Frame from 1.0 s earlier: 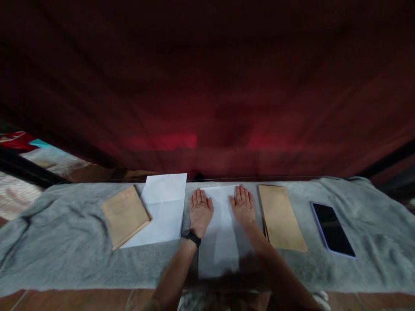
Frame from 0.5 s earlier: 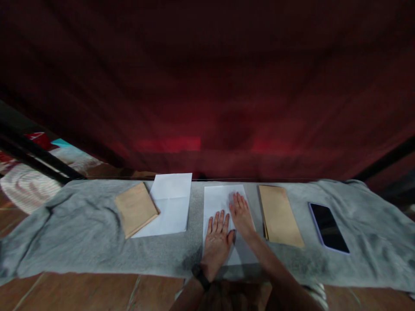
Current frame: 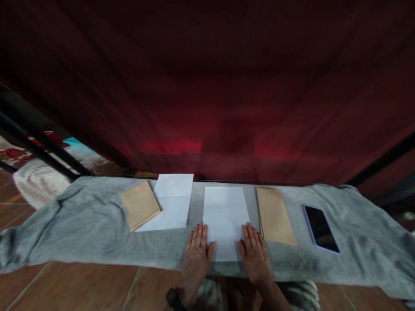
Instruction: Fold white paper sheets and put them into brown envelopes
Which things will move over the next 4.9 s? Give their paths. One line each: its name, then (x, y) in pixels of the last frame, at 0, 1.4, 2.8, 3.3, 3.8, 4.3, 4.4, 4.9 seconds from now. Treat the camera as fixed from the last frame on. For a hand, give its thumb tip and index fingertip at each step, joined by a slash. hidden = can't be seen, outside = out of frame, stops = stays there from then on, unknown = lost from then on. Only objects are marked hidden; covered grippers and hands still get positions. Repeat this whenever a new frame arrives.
white paper sheet: (226, 220) (227, 234) (225, 229) stops
left hand: (211, 244)/(207, 228) (193, 246)/(196, 238) (214, 226)/(211, 213) (213, 227)/(212, 212) (230, 227)/(230, 214) (215, 226)/(212, 212) stops
right hand: (239, 244)/(243, 227) (258, 250)/(252, 246) (235, 224)/(239, 212) (225, 225)/(225, 214) (235, 228)/(235, 214) (235, 226)/(236, 214) (234, 226)/(235, 213) (225, 226)/(227, 214)

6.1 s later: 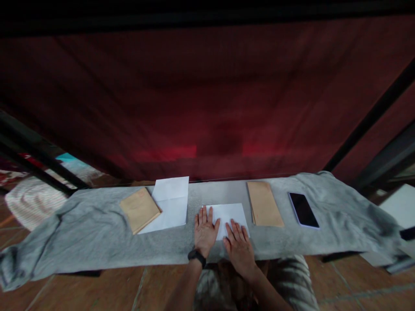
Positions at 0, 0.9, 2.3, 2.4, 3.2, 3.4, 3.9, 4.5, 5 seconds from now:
left hand: (217, 221)/(210, 208) (229, 216)/(226, 205) (226, 247)/(229, 233) (226, 248)/(229, 232) (219, 235)/(216, 220) (218, 232)/(214, 218) (217, 231)/(217, 216) stops
right hand: (226, 239)/(226, 225) (232, 240)/(234, 225) (223, 220)/(222, 210) (225, 221)/(224, 211) (235, 241)/(233, 226) stops

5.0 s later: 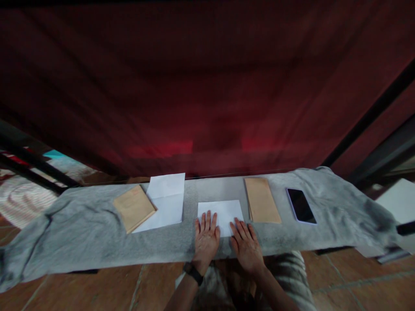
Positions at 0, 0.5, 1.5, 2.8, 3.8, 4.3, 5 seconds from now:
left hand: (214, 229)/(216, 215) (214, 229)/(216, 215) (215, 224)/(216, 213) (205, 221)/(203, 214) (209, 227)/(207, 226) (209, 234)/(204, 232) (229, 224)/(233, 215)
right hand: (233, 239)/(231, 225) (233, 239)/(230, 225) (222, 221)/(219, 211) (229, 225)/(231, 212) (237, 216)/(231, 213) (241, 236)/(229, 222) (244, 244)/(228, 230)

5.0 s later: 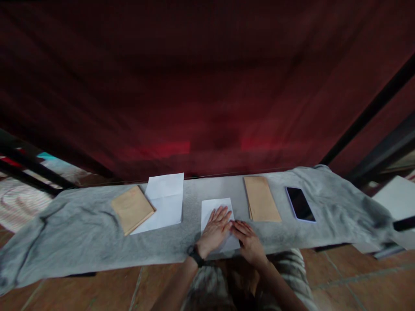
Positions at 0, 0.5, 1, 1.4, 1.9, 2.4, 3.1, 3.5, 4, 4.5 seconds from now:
white paper sheet: (219, 224) (218, 222) (217, 214) (218, 212) (218, 214) (218, 213) (217, 215) (217, 214) (216, 213) (226, 206)
left hand: (229, 224)/(232, 214) (208, 218)/(211, 208) (205, 226)/(205, 222) (207, 221)/(204, 224) (205, 220)/(202, 213) (221, 222)/(221, 208) (208, 217)/(205, 206) (206, 221)/(205, 210) (209, 218)/(208, 215) (216, 221)/(211, 212)
right hand: (244, 243)/(228, 229) (243, 241)/(229, 228) (235, 223)/(232, 224) (235, 219)/(235, 210) (234, 220)/(231, 209) (228, 218)/(224, 209) (223, 216)/(226, 205) (223, 217)/(226, 204) (224, 223)/(223, 209) (231, 212)/(224, 210)

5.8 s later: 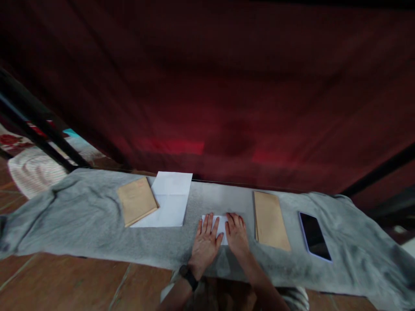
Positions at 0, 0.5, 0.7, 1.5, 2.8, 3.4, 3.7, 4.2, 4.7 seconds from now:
left hand: (220, 235)/(219, 219) (220, 236)/(220, 219) (217, 235)/(218, 219) (216, 238)/(211, 223) (219, 240)/(209, 222) (219, 240)/(209, 222) (219, 240)/(208, 222) (219, 240)/(209, 221) (211, 239)/(205, 223)
right hand: (228, 224)/(226, 215) (226, 231)/(222, 220) (224, 236)/(225, 222) (225, 236)/(230, 221) (230, 254)/(230, 238) (231, 252)/(231, 236) (231, 251)/(230, 236) (230, 244)/(229, 231) (229, 233)/(231, 219)

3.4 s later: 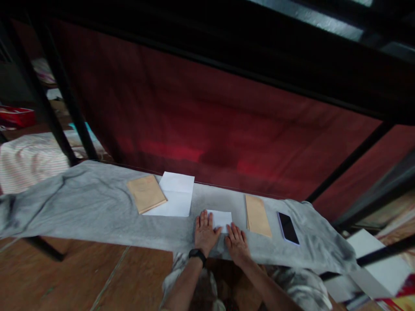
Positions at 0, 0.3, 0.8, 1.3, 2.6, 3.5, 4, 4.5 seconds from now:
left hand: (220, 227)/(211, 214) (220, 228)/(211, 215) (220, 228)/(211, 214) (214, 227)/(208, 215) (211, 232)/(220, 228) (223, 228)/(220, 216) (223, 226)/(221, 216) (222, 223)/(218, 212)
right hand: (229, 239)/(228, 227) (229, 239)/(227, 227) (228, 232)/(227, 223) (227, 224)/(228, 214) (234, 229)/(230, 219) (231, 217)/(226, 212) (230, 234)/(225, 225) (230, 237)/(229, 226)

